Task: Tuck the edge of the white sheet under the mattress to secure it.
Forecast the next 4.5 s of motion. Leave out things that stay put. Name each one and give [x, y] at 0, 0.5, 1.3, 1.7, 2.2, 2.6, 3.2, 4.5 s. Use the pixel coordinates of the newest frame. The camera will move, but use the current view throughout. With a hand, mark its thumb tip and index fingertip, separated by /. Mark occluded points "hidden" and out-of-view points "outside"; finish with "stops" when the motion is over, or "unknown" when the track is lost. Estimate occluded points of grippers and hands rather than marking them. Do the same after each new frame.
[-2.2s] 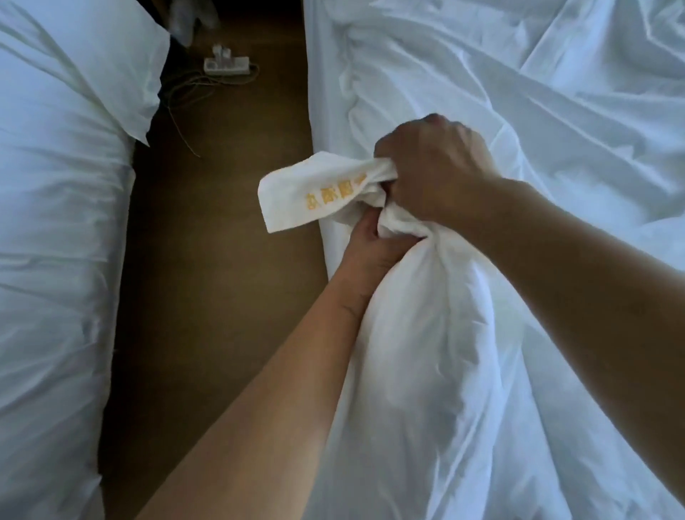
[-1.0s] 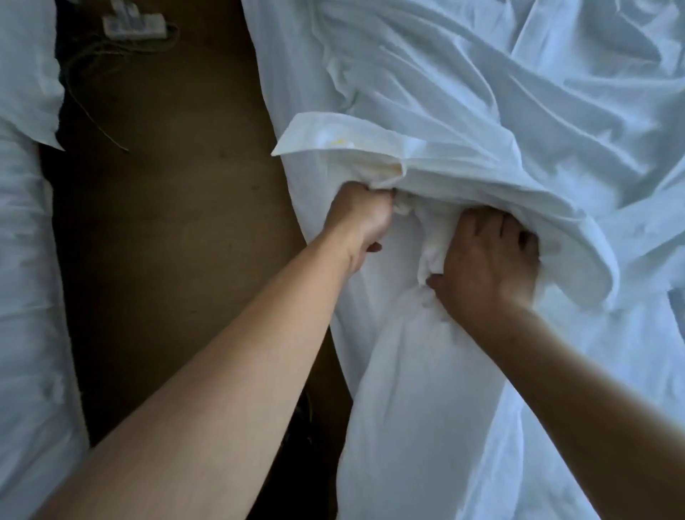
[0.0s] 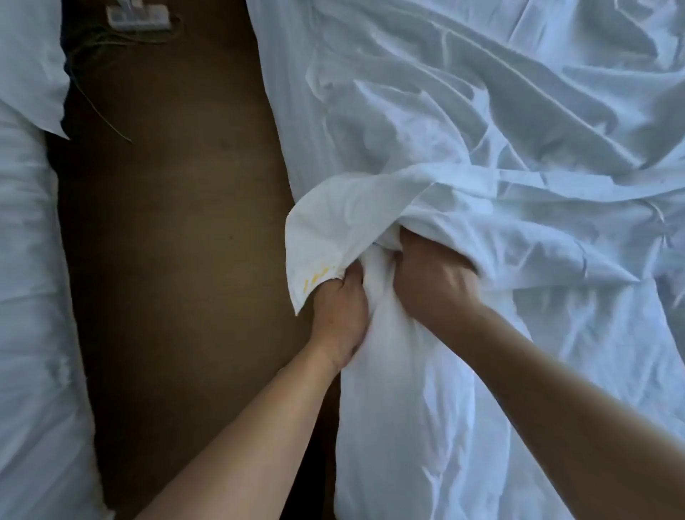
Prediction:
white duvet cover sheet: [482, 139] [489, 138] [495, 170] [515, 158] [674, 162] [665, 149] outside [605, 234]
white quilted duvet: [471, 397] [510, 380] [517, 385] [538, 384] [518, 386] [573, 373] [552, 423] [552, 423]
left hand: [348, 255]/[362, 250] [364, 304]/[380, 310] [377, 353]/[387, 362] [371, 386]/[385, 397] [507, 253]/[473, 257] [551, 301]/[549, 300] [446, 305]/[444, 279] [401, 485]/[385, 449]
right hand: [399, 251]/[415, 216] [382, 288]/[397, 248] [401, 312]/[409, 276] [458, 272]/[441, 265] [557, 270]/[600, 257] [628, 225]/[615, 205] [661, 371]/[669, 355] [380, 400]/[393, 380]

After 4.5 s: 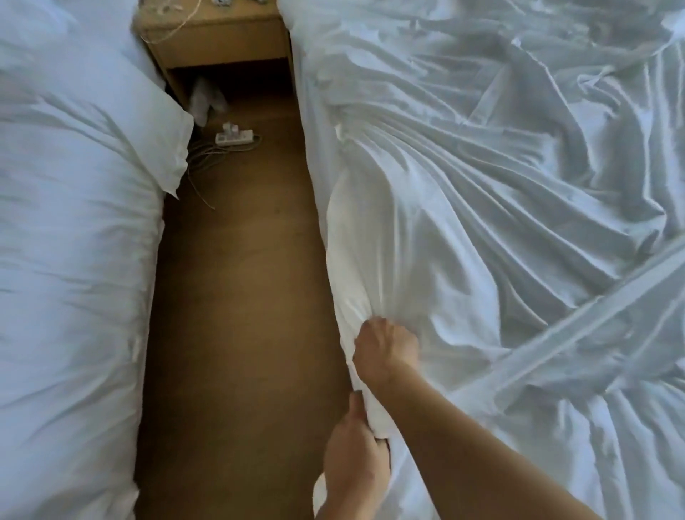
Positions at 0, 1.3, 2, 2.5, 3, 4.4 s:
white duvet cover sheet: [503, 193] [421, 141] [430, 111] [397, 78] [406, 75] [414, 75]
left hand: [374, 411]/[365, 385] [326, 153]/[330, 170] [348, 88]/[336, 99] [346, 60]/[340, 66] [356, 39]/[344, 51] [359, 159]/[351, 168]
right hand: [359, 338]/[373, 329] [362, 214]/[388, 235] [367, 189]/[393, 199] [351, 149]/[356, 157] [320, 169]/[337, 178] [353, 190]/[362, 191]

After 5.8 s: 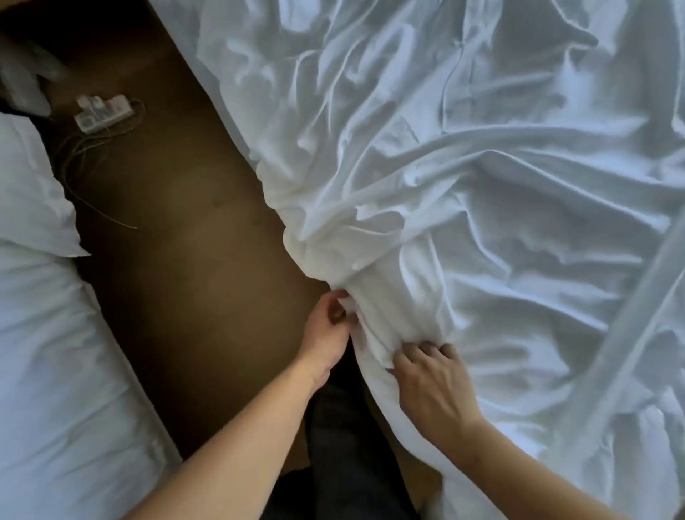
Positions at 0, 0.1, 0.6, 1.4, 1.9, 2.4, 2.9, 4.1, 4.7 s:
white duvet cover sheet: [460, 193] [457, 223] [491, 288] [607, 439] [599, 445] [593, 424] outside [490, 349] [482, 309]
white quilted duvet: [637, 461] [637, 461] [637, 461] [637, 461] [637, 461] [653, 458] [664, 513] [568, 455] [564, 443]
left hand: [362, 318]/[356, 295] [366, 321]/[353, 309] [408, 417]/[413, 403] outside [548, 506]/[524, 473] [546, 463]/[545, 449] [545, 492]/[531, 442] [408, 424]/[396, 400] [413, 428]/[414, 416]
right hand: [405, 373]/[407, 380] [392, 383]/[412, 405] [474, 519]/[477, 493] outside outside [580, 519]/[600, 478] outside [491, 414]/[495, 420] [475, 392]/[464, 380]

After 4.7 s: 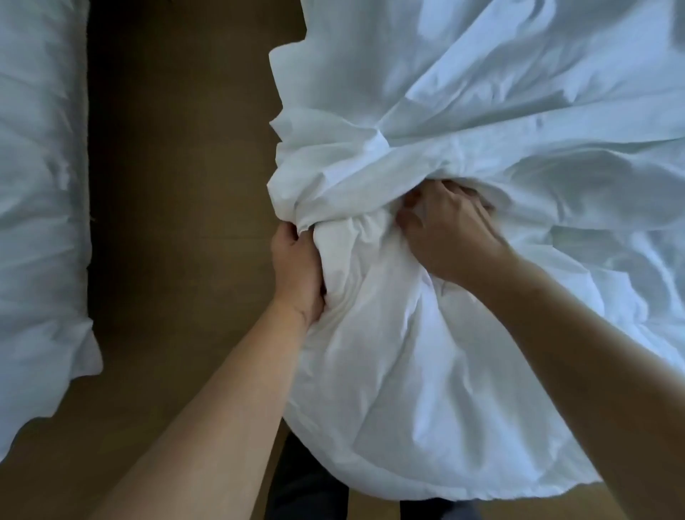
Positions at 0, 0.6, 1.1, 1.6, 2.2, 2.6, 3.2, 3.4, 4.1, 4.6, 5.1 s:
white duvet cover sheet: [471, 102] [520, 45] [535, 32] [485, 21] [503, 95] [481, 54] [608, 67] outside [618, 19] [608, 22] outside
white quilted duvet: [460, 365] [510, 325] [587, 314] [559, 321] [569, 342] [539, 301] [584, 347] [627, 351] outside outside outside
left hand: [316, 223]/[325, 215] [314, 203]/[324, 209] [350, 227]/[353, 225] [352, 268]/[353, 268] [345, 285]/[349, 270] [345, 287]/[363, 292] [352, 287]/[337, 203] [571, 228]/[560, 139] [661, 205]/[647, 118] [599, 207]/[561, 176] [667, 192]/[599, 170]
right hand: [405, 213]/[400, 207] [434, 120]/[439, 127] [435, 205]/[424, 173] [572, 52]/[553, 60] [391, 288]/[432, 243] [481, 173]/[489, 161] [627, 204]/[621, 198] [553, 228]/[551, 209] outside [670, 167]/[673, 177] outside

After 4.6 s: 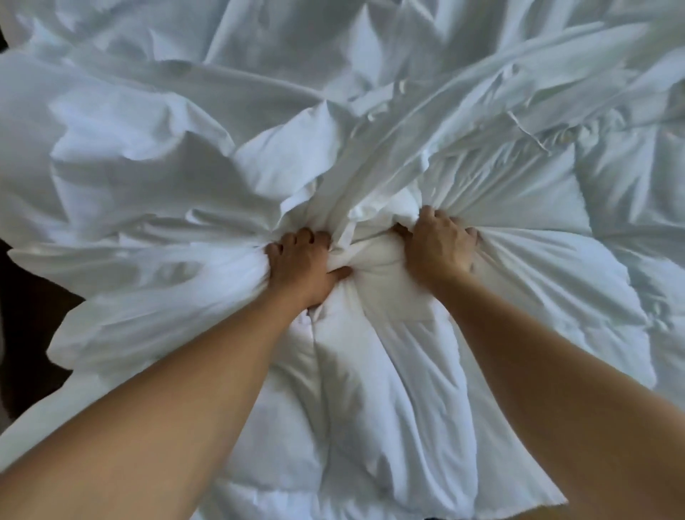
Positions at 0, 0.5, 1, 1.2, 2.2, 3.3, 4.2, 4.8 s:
white duvet cover sheet: [300, 118] [343, 77] [454, 73] [482, 47] [546, 108] [683, 22] outside outside
white quilted duvet: [417, 354] [423, 332] [552, 318] [602, 277] outside outside outside outside
left hand: [351, 269]/[322, 243] [363, 263]/[337, 239] [470, 220]/[466, 214] [474, 120]/[472, 131] [630, 282]/[626, 270] outside/[677, 147] outside/[657, 132] outside
right hand: [405, 224]/[420, 228] [357, 19]/[376, 68] [562, 216]/[576, 236] [648, 94]/[677, 147] outside outside outside outside

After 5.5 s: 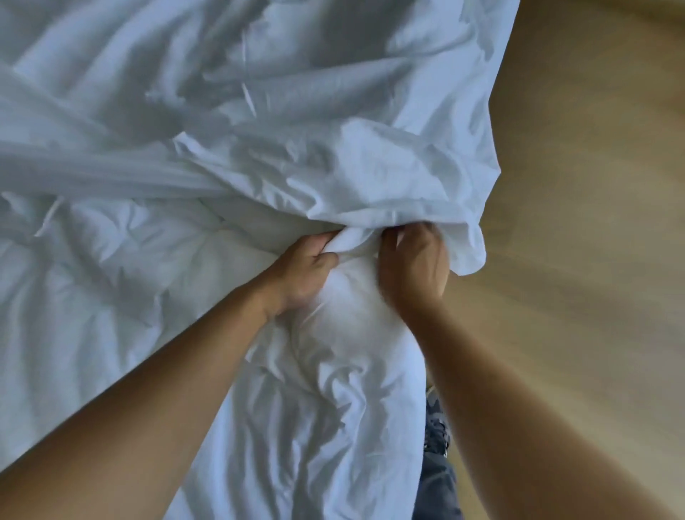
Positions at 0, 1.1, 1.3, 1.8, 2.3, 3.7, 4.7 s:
white duvet cover sheet: [289, 107] [321, 83] [306, 89] [323, 56] [283, 67] [225, 72] [198, 49]
white quilted duvet: [257, 365] [283, 304] [265, 301] [252, 299] [215, 308] [92, 343] [149, 409]
left hand: [337, 257]/[364, 241] [365, 170]/[381, 154] [382, 198]/[347, 170] [221, 78]/[208, 68] [240, 102]/[223, 95] [286, 322]/[278, 310] [305, 171]/[288, 178]
right hand: [393, 226]/[390, 236] [373, 143]/[392, 146] [402, 169]/[404, 171] [366, 198]/[359, 205] [350, 209]/[349, 225] [364, 298]/[368, 301] [231, 356]/[281, 364]

